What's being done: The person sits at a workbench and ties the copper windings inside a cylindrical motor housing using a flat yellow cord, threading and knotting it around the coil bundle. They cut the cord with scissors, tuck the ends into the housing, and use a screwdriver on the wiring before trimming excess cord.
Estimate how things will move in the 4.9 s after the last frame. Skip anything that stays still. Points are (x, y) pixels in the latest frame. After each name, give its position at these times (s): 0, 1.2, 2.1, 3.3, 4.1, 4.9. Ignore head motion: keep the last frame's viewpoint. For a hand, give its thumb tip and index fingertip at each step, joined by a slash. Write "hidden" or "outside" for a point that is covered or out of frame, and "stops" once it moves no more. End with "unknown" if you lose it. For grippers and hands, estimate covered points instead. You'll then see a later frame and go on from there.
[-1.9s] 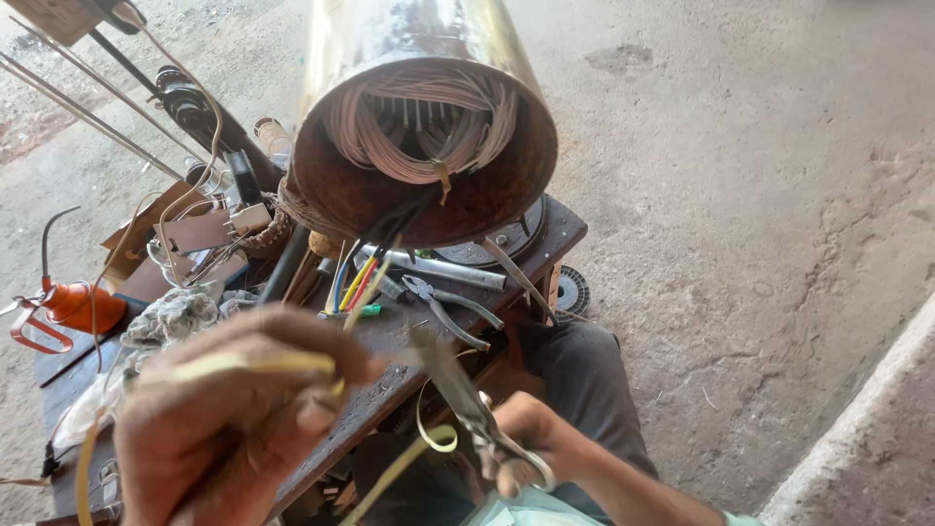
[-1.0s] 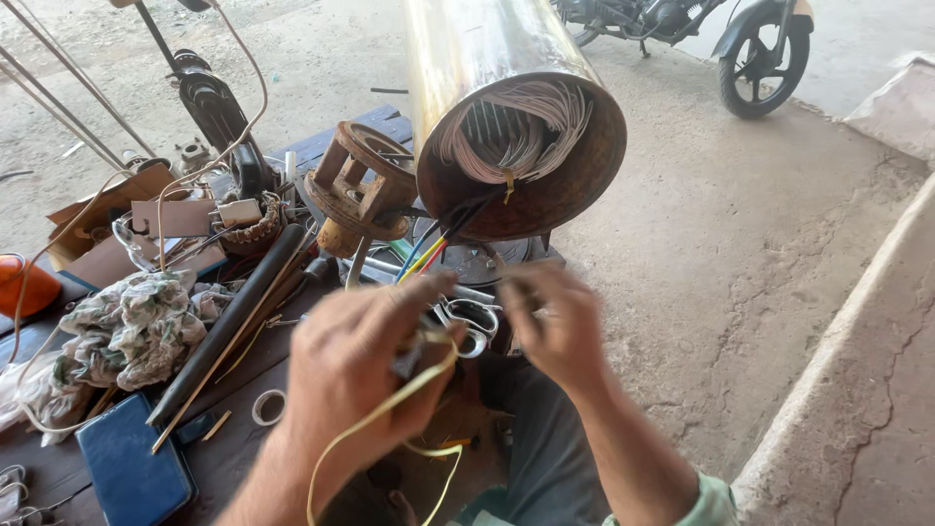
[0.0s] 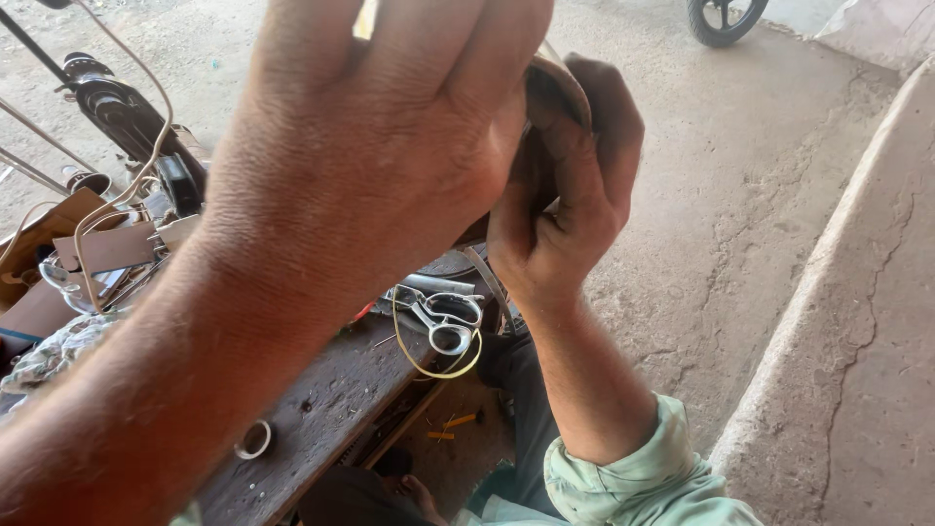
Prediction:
flat yellow cord: (402, 343) (447, 275) (437, 284) (454, 281) (335, 426) outside
left hand: (465, 135)/(477, 106) (469, 130)/(481, 107) (442, 128)/(448, 105) (443, 114)/(437, 98) (406, 238)/(387, 200) (314, 342)/(283, 303)
right hand: (525, 126)/(528, 80) (505, 146)/(524, 119) (503, 124)/(520, 93) (533, 114)/(520, 87) (509, 177)/(509, 133) (497, 180)/(494, 163)

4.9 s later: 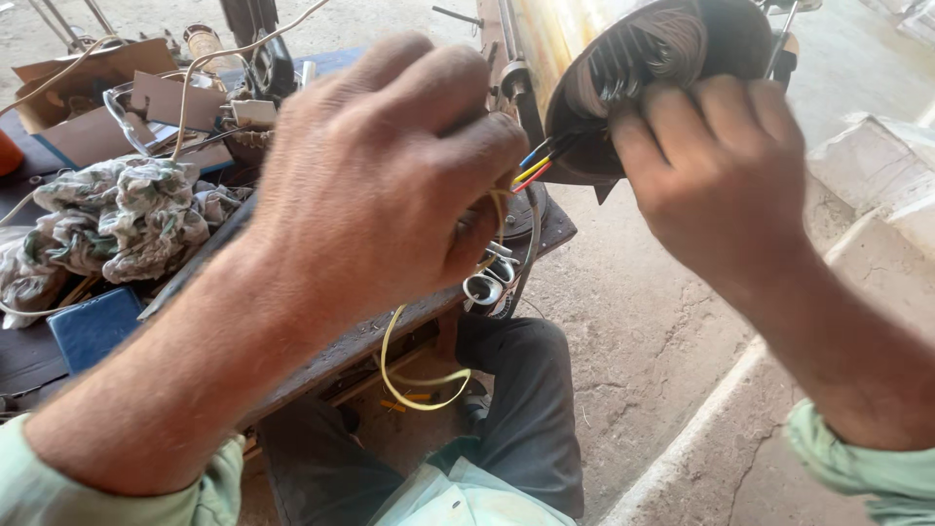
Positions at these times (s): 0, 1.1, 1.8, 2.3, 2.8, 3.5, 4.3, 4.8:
flat yellow cord: (387, 351) (391, 344) (525, 318) (464, 356) (504, 315) (510, 334) (610, 172) (669, 221)
green-handled screwdriver: (344, 247) (344, 247) (344, 247) (344, 247) (344, 247) (355, 248) (414, 208) (493, 219)
left hand: (497, 196)/(506, 146) (510, 202)/(526, 171) (497, 294)/(542, 220) (351, 347)/(343, 323) (333, 330)/(314, 296) (360, 262)/(368, 242) (449, 191)/(422, 143) (540, 217)/(507, 115)
right hand: (642, 131)/(648, 115) (650, 140)/(660, 110) (567, 375)/(549, 290) (621, 377)/(597, 371) (582, 338)/(567, 341) (559, 363)/(545, 345) (683, 111)/(767, 59) (722, 51)/outside

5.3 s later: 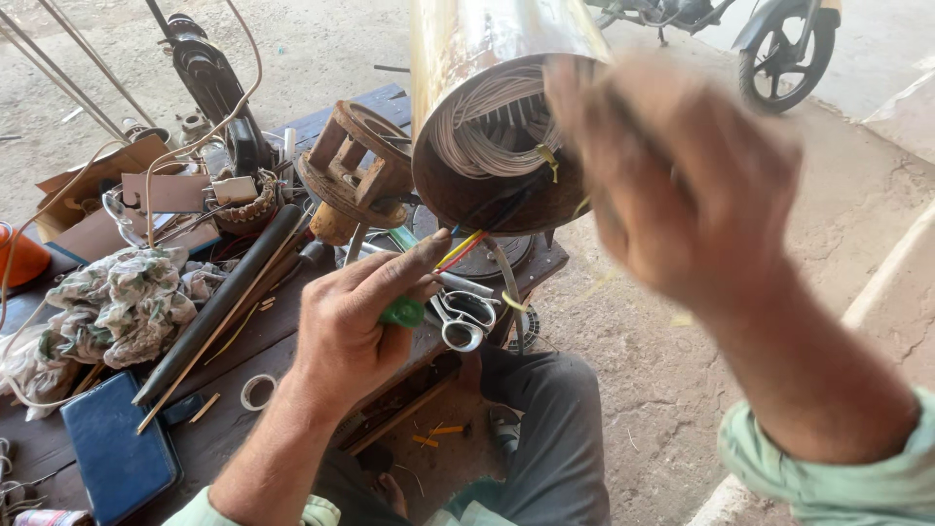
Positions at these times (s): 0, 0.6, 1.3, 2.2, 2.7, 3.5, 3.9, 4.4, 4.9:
flat yellow cord: (514, 302) (526, 315) (533, 397) (514, 374) (552, 342) (517, 327) (513, 338) (491, 344) (465, 345)
green-handled screwdriver: (402, 310) (465, 287) (441, 409) (604, 373) (624, 259) (583, 264) (576, 263) (556, 278) (523, 264)
cable with red, yellow and blue leads: (450, 260) (450, 260) (450, 260) (450, 260) (458, 263) (486, 276) (482, 284) (478, 285) (471, 290)
left hand: (420, 293)/(444, 229) (461, 289)/(468, 221) (490, 388)/(481, 333) (462, 326)/(462, 295) (431, 275)/(426, 257) (437, 291)/(432, 268) (447, 295)/(442, 280) (446, 302)/(448, 282) (445, 303)/(446, 281)
right hand: (558, 114)/(534, 82) (534, 190)/(512, 155) (584, 323)/(587, 313) (609, 395)/(609, 359) (626, 276)/(606, 256) (578, 268)/(558, 261) (582, 274)/(560, 267) (544, 268)/(547, 247) (516, 263)/(518, 247)

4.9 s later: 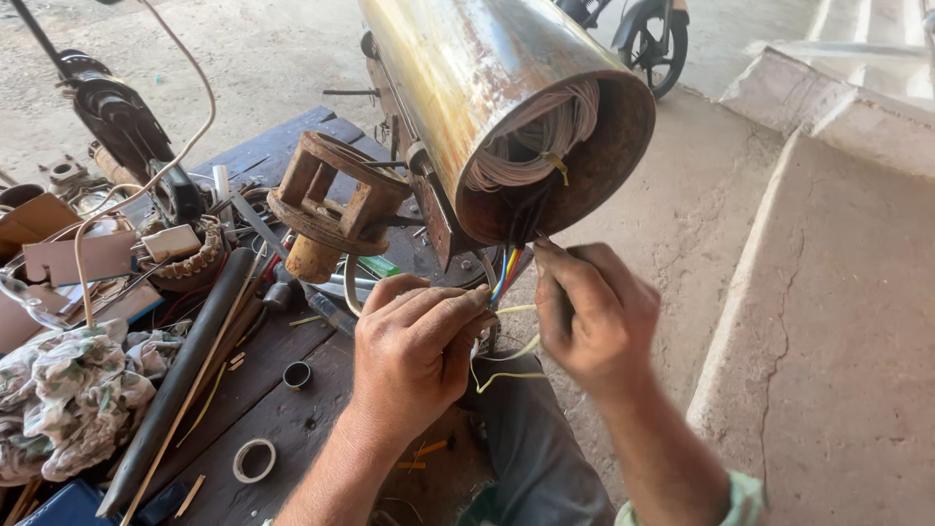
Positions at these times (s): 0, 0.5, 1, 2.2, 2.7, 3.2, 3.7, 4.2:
flat yellow cord: (508, 351) (543, 323) (530, 341) (539, 441) (624, 295) (606, 368) (589, 424) (610, 398)
green-handled screwdriver: (552, 263) (602, 251) (586, 256) (540, 262) (552, 265) stops
cable with red, yellow and blue leads: (494, 298) (494, 300) (498, 292) (487, 291) (475, 304) stops
left hand: (484, 315)/(485, 293) (487, 317)/(485, 297) (486, 315)/(486, 295) (478, 313)/(474, 288) (522, 386)/(503, 337) (589, 386)/(586, 332) (575, 419)/(589, 392) (561, 443)/(577, 424)
right hand: (541, 264)/(542, 248) (578, 247)/(574, 245) (557, 255)/(556, 247) (524, 255)/(546, 237) (729, 309)/(680, 279) (664, 351)/(632, 358) (600, 409)/(599, 412) (594, 431)/(596, 412)

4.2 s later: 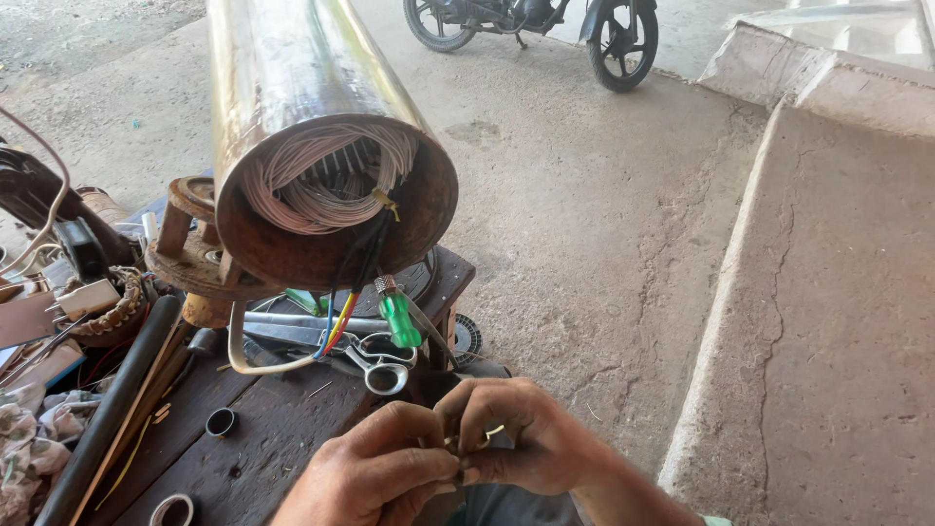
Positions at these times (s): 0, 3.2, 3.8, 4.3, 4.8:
flat yellow cord: (489, 434) hidden (543, 441) (461, 271) (390, 234)

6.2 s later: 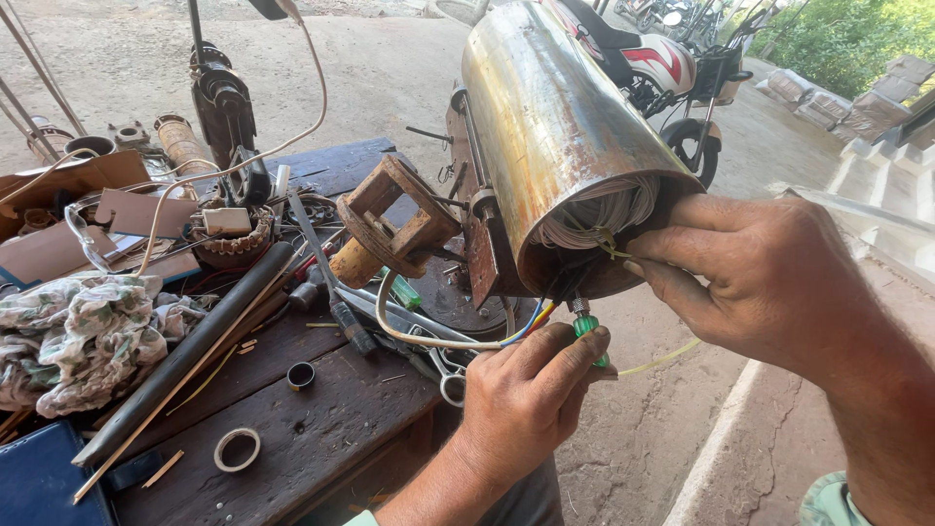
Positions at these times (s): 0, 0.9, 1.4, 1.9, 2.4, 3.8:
flat yellow cord: (657, 358) (637, 380) (641, 383) (647, 391) (621, 366) (544, 281)
green-handled screwdriver: (584, 321) (583, 298) (564, 335) (573, 336) (581, 472) (508, 390)
left hand: (596, 375)/(603, 333) (581, 369)/(604, 317) (613, 333)/(598, 305) (633, 318)/(602, 328) (665, 412)/(632, 400) (495, 404)/(509, 417)
right hand: (650, 275)/(638, 246) (613, 272)/(610, 251) (587, 257)/(602, 258) (606, 258)/(613, 253) (616, 251)/(605, 222) (542, 320)/(524, 308)

